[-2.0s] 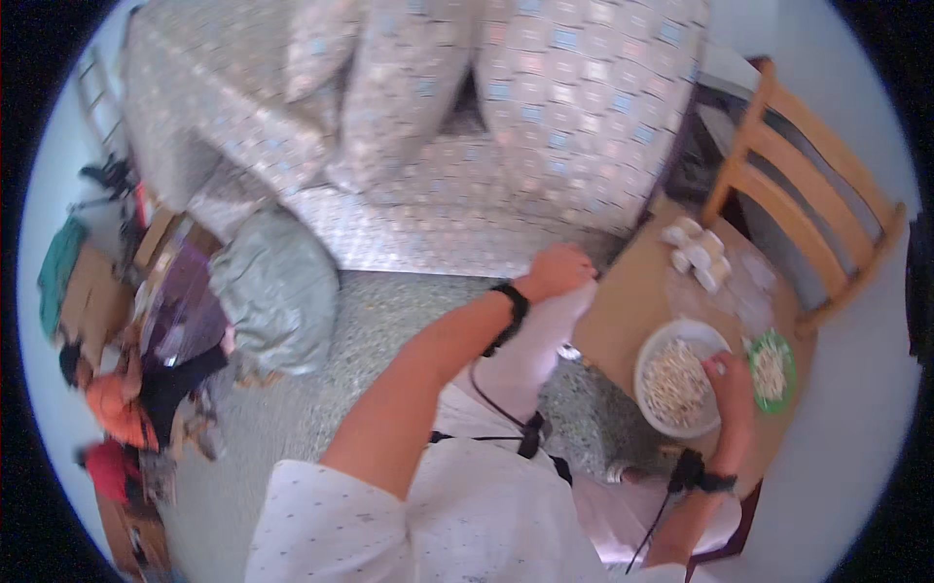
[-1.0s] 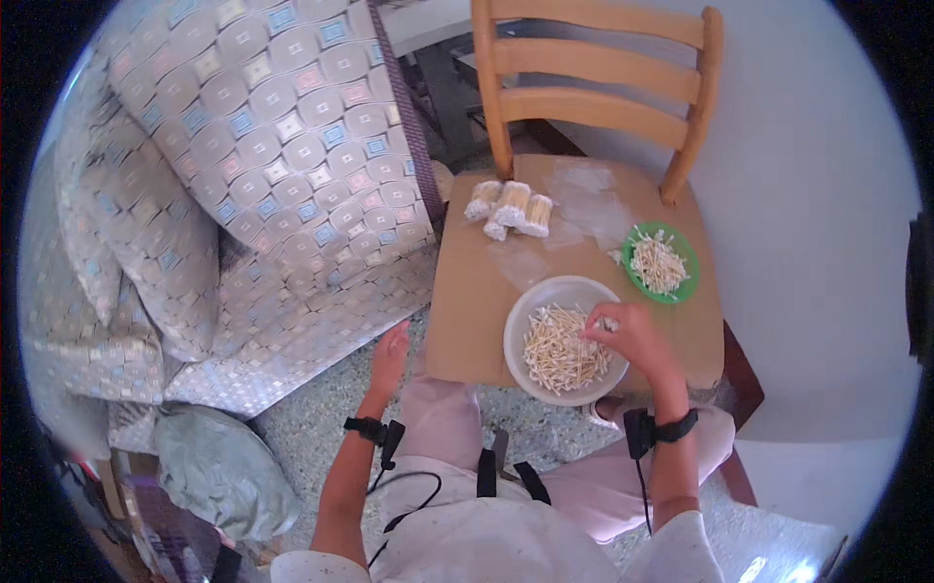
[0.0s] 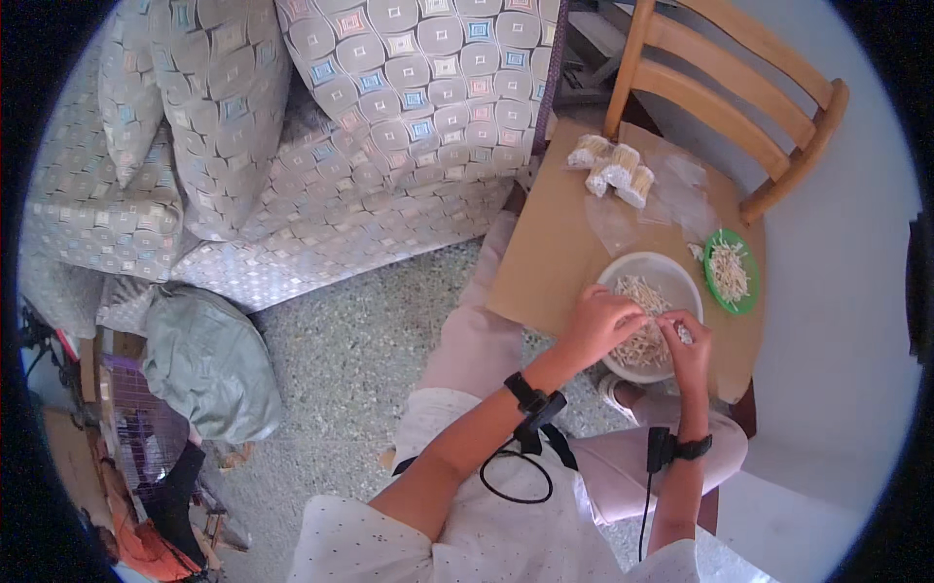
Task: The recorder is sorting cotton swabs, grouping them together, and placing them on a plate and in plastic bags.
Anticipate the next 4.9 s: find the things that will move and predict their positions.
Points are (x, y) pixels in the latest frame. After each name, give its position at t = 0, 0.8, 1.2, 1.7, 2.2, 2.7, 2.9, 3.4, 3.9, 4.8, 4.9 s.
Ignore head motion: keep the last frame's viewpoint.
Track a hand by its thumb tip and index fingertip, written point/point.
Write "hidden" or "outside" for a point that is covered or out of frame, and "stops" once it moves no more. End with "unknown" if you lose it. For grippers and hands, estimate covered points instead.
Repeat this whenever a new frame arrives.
bunch of cotton swabs: (683, 332) (675, 299) (675, 292) (686, 289) (678, 293) (685, 310) (684, 309) (671, 299) stops
left hand: (644, 324)/(636, 317) (639, 296)/(635, 292) (641, 290)/(635, 285) (650, 294)/(640, 290) (643, 298)/(637, 296) (645, 312)/(638, 309) (643, 310)/(637, 309) (631, 300)/(626, 297) stops
right hand: (656, 324)/(659, 322) (653, 287)/(660, 292) (651, 280)/(656, 285) (668, 282)/(670, 286) (656, 285)/(661, 291) (661, 300)/(665, 305) (661, 298)/(664, 300) (652, 283)/(647, 288) stops

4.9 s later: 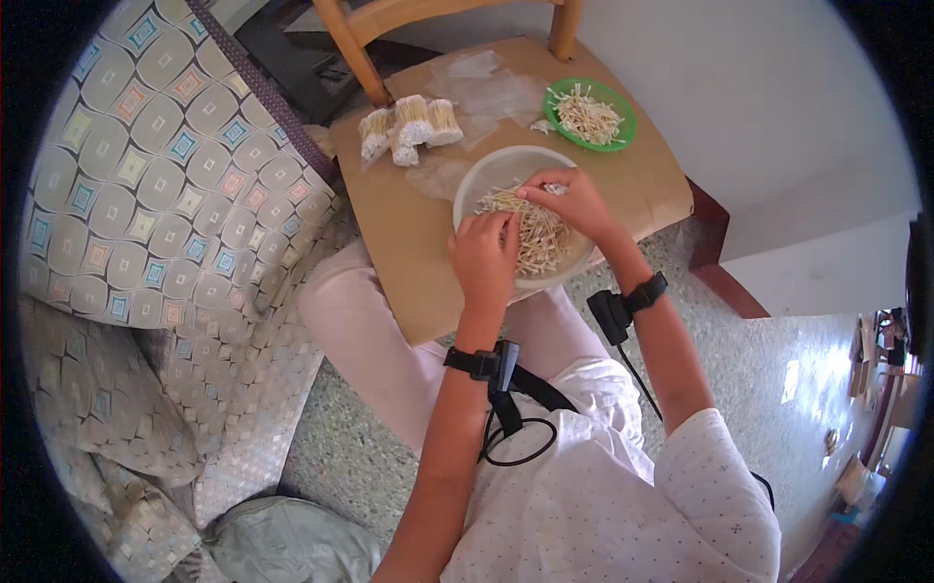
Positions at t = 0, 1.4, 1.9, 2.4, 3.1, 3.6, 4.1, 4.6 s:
left hand: (516, 222)/(510, 222) (519, 226)/(513, 225) (517, 227)/(512, 224) (507, 221)/(504, 216) (517, 223)/(512, 218) (498, 226)/(493, 217) stops

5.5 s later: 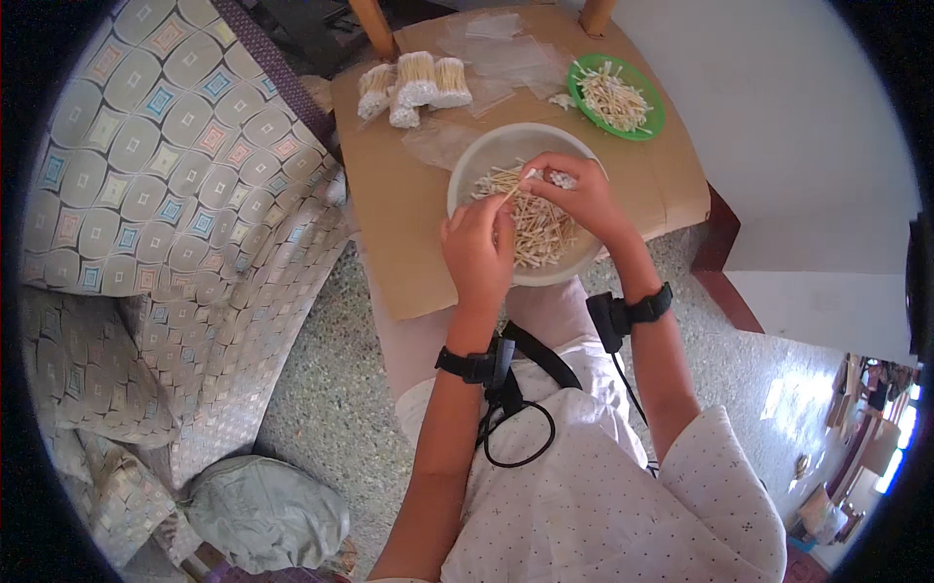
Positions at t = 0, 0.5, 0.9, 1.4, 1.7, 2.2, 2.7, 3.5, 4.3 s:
white plastic bowl: (525, 204) (588, 198) (542, 171) (491, 193) stops
bunch of cotton swabs: (562, 179) (581, 172) (595, 166) (573, 176) (555, 178) (527, 193) (538, 202) (549, 204) (533, 212)
single cotton swab: (515, 188) (549, 170) (574, 157) (533, 169) (507, 175) (467, 186) (478, 196) (477, 197) hidden
left hand: (500, 210)/(502, 197) (362, 215)/(349, 197) (398, 220)/(379, 195) (517, 191)/(510, 161) (495, 192)/(495, 179) (449, 200)/(445, 191) (459, 216)/(453, 208) (456, 206)/(452, 200) (510, 227)/(507, 215)
right hand: (525, 188)/(524, 178) (596, 182)/(594, 175) (567, 163)/(567, 161) (538, 177)/(535, 169) (519, 178)/(519, 170) (486, 190)/(487, 181) (496, 191)/(492, 186) (504, 198)/(501, 192) (584, 165)/(553, 191)

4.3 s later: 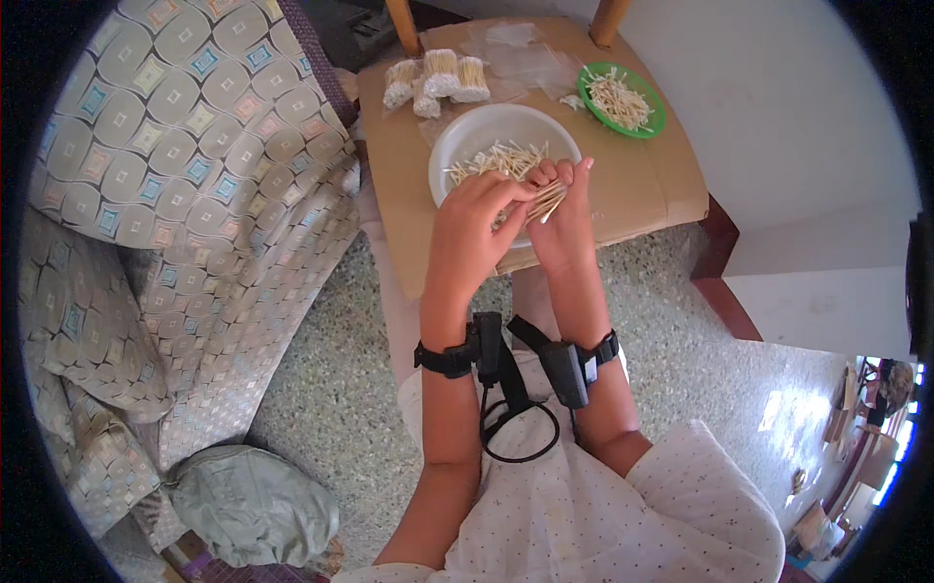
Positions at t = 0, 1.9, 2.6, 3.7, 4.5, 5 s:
bunch of cotton swabs: (544, 200) (557, 193) (573, 168) (564, 175) (540, 193) (582, 183)
single cotton swab: hidden hidden hidden (520, 170) (494, 161) (528, 171)
left hand: (524, 209)/(522, 197) (546, 235)/(540, 211) (498, 202)/(499, 193) (499, 187)/(488, 180) (499, 171)/(490, 166) (509, 179)/(503, 171)
right hand: (593, 158)/(564, 181) (524, 193)/(516, 166) (555, 167)/(555, 169) (531, 174)/(533, 168) (511, 191)/(508, 198) (540, 172)/(539, 165)

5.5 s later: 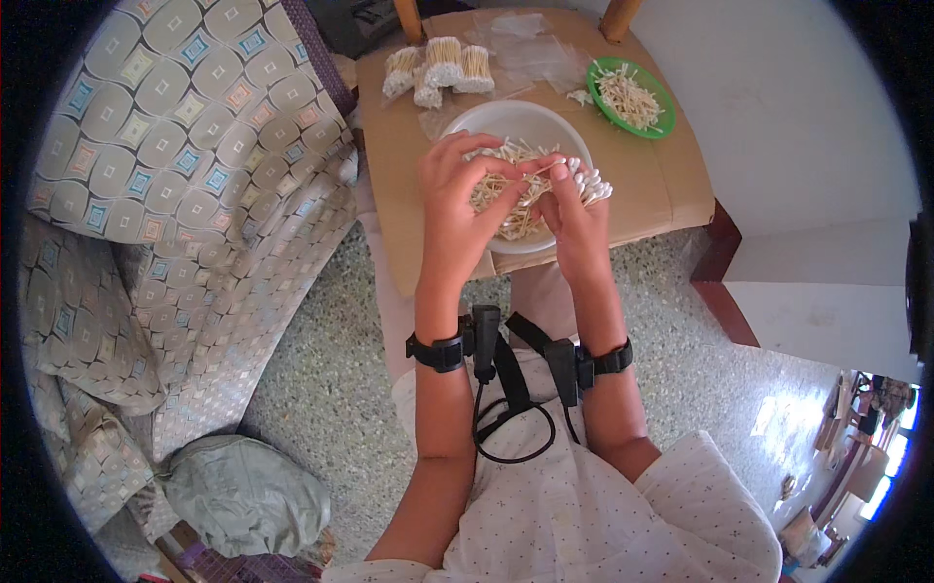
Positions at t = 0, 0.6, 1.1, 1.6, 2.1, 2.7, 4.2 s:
bunch of cotton swabs: (590, 185) (615, 193) (622, 205) (575, 183) (586, 189) (576, 189) (588, 191)
single cotton swab: hidden hidden (517, 199) (508, 170) (535, 174) (515, 177) hidden
left hand: (520, 190)/(511, 179) (525, 197)/(519, 179) (513, 209)/(508, 197) (493, 176)/(487, 168) (516, 192)/(513, 180) (498, 183)/(494, 176) (550, 214)/(558, 195)
right hand: (554, 166)/(540, 164) (640, 165)/(598, 186) (629, 160)/(612, 200) (541, 164)/(536, 169) (539, 172)/(535, 170) (529, 183)/(526, 187) (588, 160)/(564, 168)

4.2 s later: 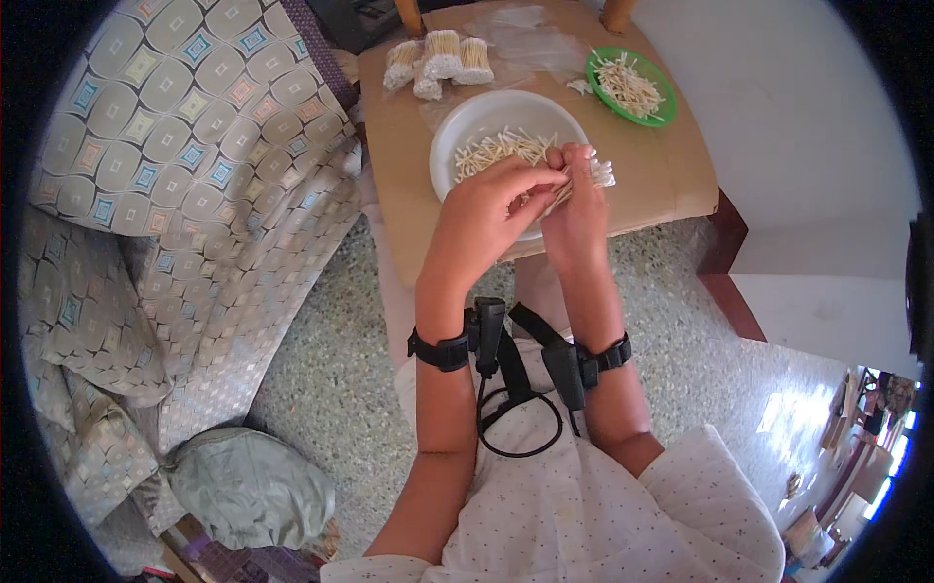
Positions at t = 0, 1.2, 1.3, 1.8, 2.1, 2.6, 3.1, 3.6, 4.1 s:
bunch of cotton swabs: (587, 179) (539, 165) (538, 166) (524, 165) (487, 176) (521, 175) (514, 183) (522, 193) (548, 178)
left hand: (548, 202)/(555, 183) (544, 245)/(540, 155) (543, 247)/(540, 157) (523, 251)/(511, 141) (490, 257)/(485, 160) (508, 247)/(526, 155) (495, 232)/(512, 156) (492, 205)/(499, 179) (486, 212)/(488, 200)
right hand: (586, 148)/(562, 157) (503, 182)/(487, 136) (501, 184)/(484, 136) (489, 174)/(478, 128) (452, 188)/(461, 140) (485, 181)/(504, 139) (474, 176)/(493, 138) (507, 202)/(516, 182) (523, 177)/(532, 171)

